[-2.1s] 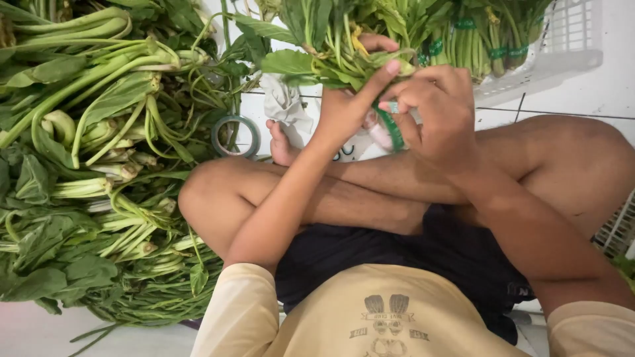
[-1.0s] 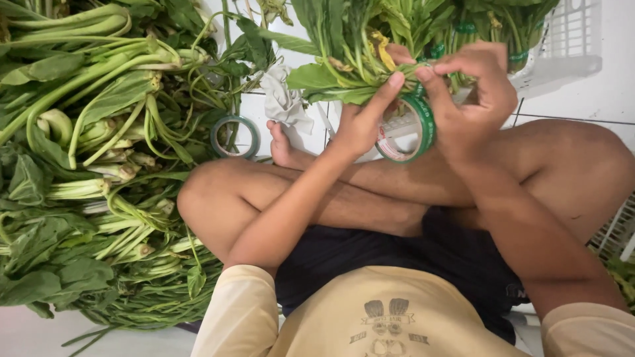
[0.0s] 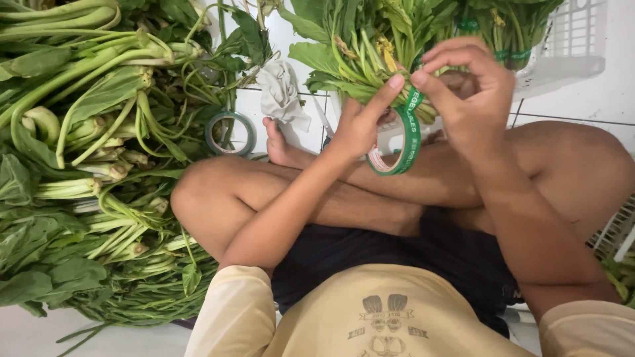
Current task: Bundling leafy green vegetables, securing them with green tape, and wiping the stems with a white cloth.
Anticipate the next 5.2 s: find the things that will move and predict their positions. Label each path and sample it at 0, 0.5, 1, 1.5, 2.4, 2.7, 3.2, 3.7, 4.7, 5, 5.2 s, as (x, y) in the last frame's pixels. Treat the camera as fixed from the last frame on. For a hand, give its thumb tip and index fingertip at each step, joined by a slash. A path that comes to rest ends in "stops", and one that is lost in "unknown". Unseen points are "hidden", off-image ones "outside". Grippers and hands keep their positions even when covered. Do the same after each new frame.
bunch of greens with a yellow leaf: (365, 58) (363, 51) (354, 43) (375, 31) (390, 28) (393, 30) (413, 22) (387, 30) (345, 32) (362, 38) (365, 40)
green printed tape roll: (393, 141) (386, 136) (373, 129) (382, 111) (379, 91) (381, 87) (387, 65) (422, 38) (407, 60) (422, 70) (429, 71)
left hand: (395, 86)/(406, 79) (390, 79)/(393, 94) (379, 66)/(388, 71) (400, 97)/(374, 71) (380, 97)/(392, 76) (382, 95)/(394, 73) (387, 72)/(350, 71) (390, 70)/(372, 83) (366, 63)/(368, 87) (385, 78)/(374, 107) (390, 81)/(373, 117)
right hand: (415, 78)/(426, 73) (409, 80)/(409, 71) (396, 106)/(399, 62) (409, 96)/(421, 51) (426, 73)/(427, 48) (438, 72)/(427, 48) (447, 73)/(453, 49) (396, 100)/(424, 83) (443, 66)/(442, 23) (419, 71)/(441, 27) (430, 70)/(441, 31)

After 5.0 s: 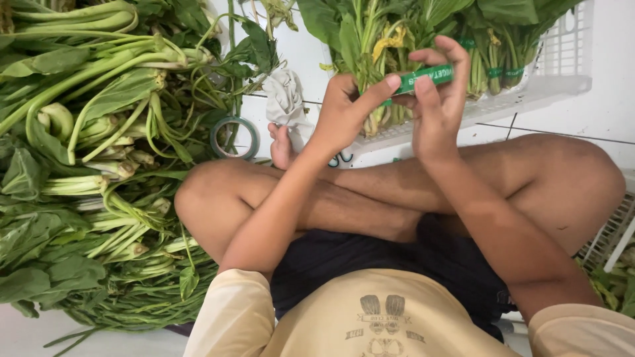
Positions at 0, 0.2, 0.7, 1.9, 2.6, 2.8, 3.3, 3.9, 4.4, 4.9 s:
bunch of greens with a yellow leaf: (369, 48) (371, 49) (376, 48) (377, 28) (343, 68) (295, 103) (258, 142) (252, 138) (247, 135) (254, 133)
green printed tape roll: (424, 79) (430, 80) (445, 77) (428, 78) (395, 74) (329, 97) (291, 140) (283, 132) (296, 139) (303, 141)
black and blue scissors: (338, 157) (338, 157) (338, 157) (338, 157) (338, 157) (338, 157) (336, 152) (322, 139) (321, 163) (319, 212)
left hand: (389, 85)/(378, 112) (394, 88)/(376, 121) (394, 78)/(370, 114) (385, 65)/(373, 89) (356, 73)/(345, 95) (300, 101)/(283, 126) (267, 151)/(276, 151) (258, 147)/(270, 153) (255, 149)/(264, 157) (257, 151)/(269, 160)
right hand: (420, 80)/(441, 40) (431, 79)/(441, 44) (473, 72)/(460, 41) (455, 71)/(444, 66) (470, 94)/(466, 91) (364, 167)/(355, 161) (336, 166)/(333, 145) (327, 150)/(330, 146) (329, 182)/(325, 161) (324, 231)/(319, 211)

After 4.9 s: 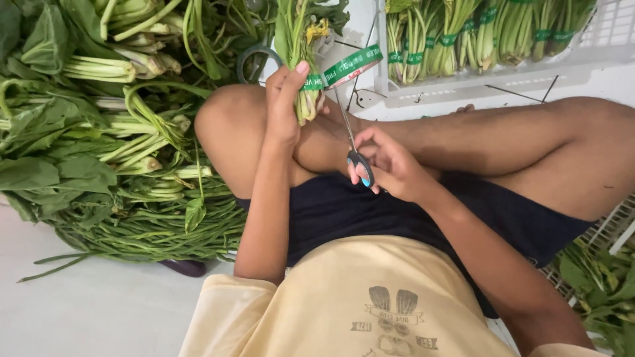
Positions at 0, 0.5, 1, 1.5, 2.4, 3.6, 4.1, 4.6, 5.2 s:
bunch of greens with a yellow leaf: (301, 45) (308, 44) (324, 37) (320, 31) (284, 24) (285, 36) (284, 40) (282, 32) (273, 14)
black and blue scissors: (354, 151) (356, 144) (357, 128) (361, 129) (345, 118) (351, 106) (348, 112) (360, 112) (373, 112)
left hand: (301, 68)/(310, 83) (309, 71)/(319, 83) (338, 62)/(341, 79) (330, 60)/(332, 63) (312, 68)/(305, 65) (300, 82)/(316, 75) (297, 96)/(322, 84) (322, 74)/(328, 70) (273, 51)/(301, 31)
right hand: (358, 170)/(356, 149) (364, 158)/(355, 143) (357, 135)/(356, 125) (356, 147)/(364, 127) (329, 92)/(323, 77) (313, 92)/(316, 84) (306, 105)/(314, 88) (317, 82)/(317, 78) (302, 10)/(312, 19)

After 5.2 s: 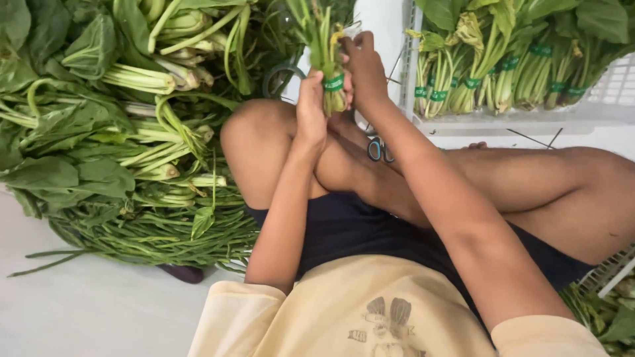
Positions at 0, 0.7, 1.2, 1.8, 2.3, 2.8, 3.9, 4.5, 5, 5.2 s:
bunch of greens with a yellow leaf: (325, 42) (408, 31) (452, 16) (447, 22) (447, 22) (464, 31) (477, 45) (470, 36) (470, 41) (463, 32)
white cloth: hidden (446, 96) (488, 127) (480, 115) (480, 139) (461, 155) (551, 119) (512, 139) (479, 153) (479, 111)
left hand: (319, 74)/(347, 60) (397, 80)/(405, 58) (437, 52)/(439, 33) (433, 51)/(446, 25) (422, 55)/(439, 32) (438, 52)/(468, 72) (467, 74)/(497, 85) (453, 62)/(484, 77) (446, 69)/(483, 79) (431, 70)/(447, 73)
right hand: (345, 40)/(351, 49) (463, 101)/(464, 52) (489, 127)/(486, 117) (494, 114)/(478, 112) (495, 136)/(476, 132) (483, 157)/(465, 142) (548, 145)/(589, 86) (514, 160)/(527, 117) (478, 161)/(473, 149) (460, 139)/(502, 94)

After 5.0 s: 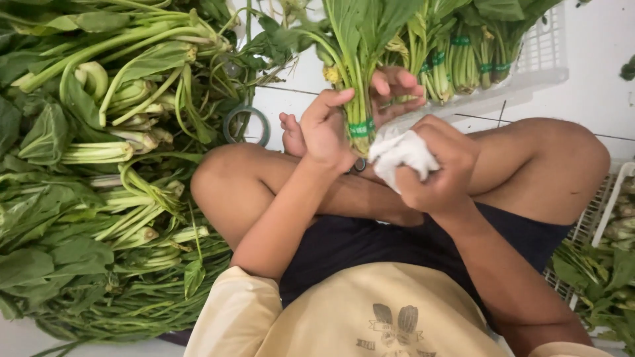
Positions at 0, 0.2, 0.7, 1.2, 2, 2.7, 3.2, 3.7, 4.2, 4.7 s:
bunch of greens with a yellow leaf: (357, 67) (360, 57) (350, 65) (356, 56) (441, 69) (430, 31) (429, 48) (424, 45) stops
white cloth: (401, 157) (386, 122) (392, 148) (390, 179) (443, 156) (442, 72) (443, 89) (439, 82) (449, 61) (446, 59)
left hand: (347, 94)/(379, 94) (346, 94)/(360, 93) (344, 88)/(370, 90) (371, 78)/(387, 63) (465, 91)/(435, 83) (442, 36)/(417, 51) (429, 24)/(410, 17) (427, 36)/(407, 19) (431, 47)/(421, 40) (429, 54)/(417, 44)
right hand: (403, 163)/(394, 155) (382, 148)/(396, 104) (399, 169)/(400, 138) (400, 171)/(387, 162) (447, 131)/(437, 132) (425, 85)/(439, 91) (432, 99)/(451, 94) (425, 93)/(441, 89) (436, 68)/(433, 57) (432, 67)/(437, 54)

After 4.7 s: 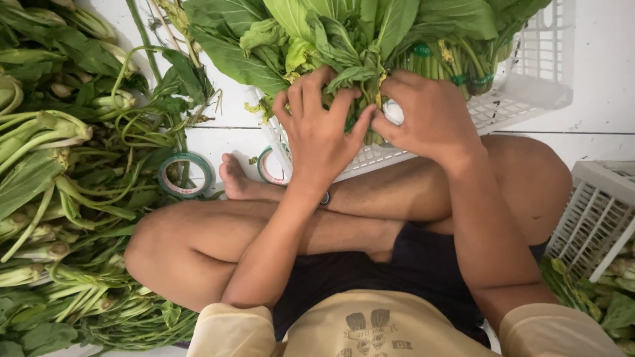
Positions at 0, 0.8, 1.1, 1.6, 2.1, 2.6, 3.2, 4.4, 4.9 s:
white cloth: (393, 112) (412, 111) (426, 158) (249, 264) (179, 297) hidden hidden hidden hidden
bunch of greens with pale stems: (12, 283) (12, 283) (12, 283) (12, 283) (12, 283) (28, 274) (0, 260) outside (6, 297)
left hand: (371, 104)/(353, 93) (368, 114)/(349, 111) (343, 139)/(323, 165) (194, 276)/(179, 267) (26, 339)/(31, 310) outside outside outside outside
right hand: (379, 114)/(387, 93) (385, 106)/(401, 101) (414, 111)/(419, 135) (268, 256)/(236, 239) (151, 307)/(116, 294) (59, 333)/(36, 339) outside outside outside

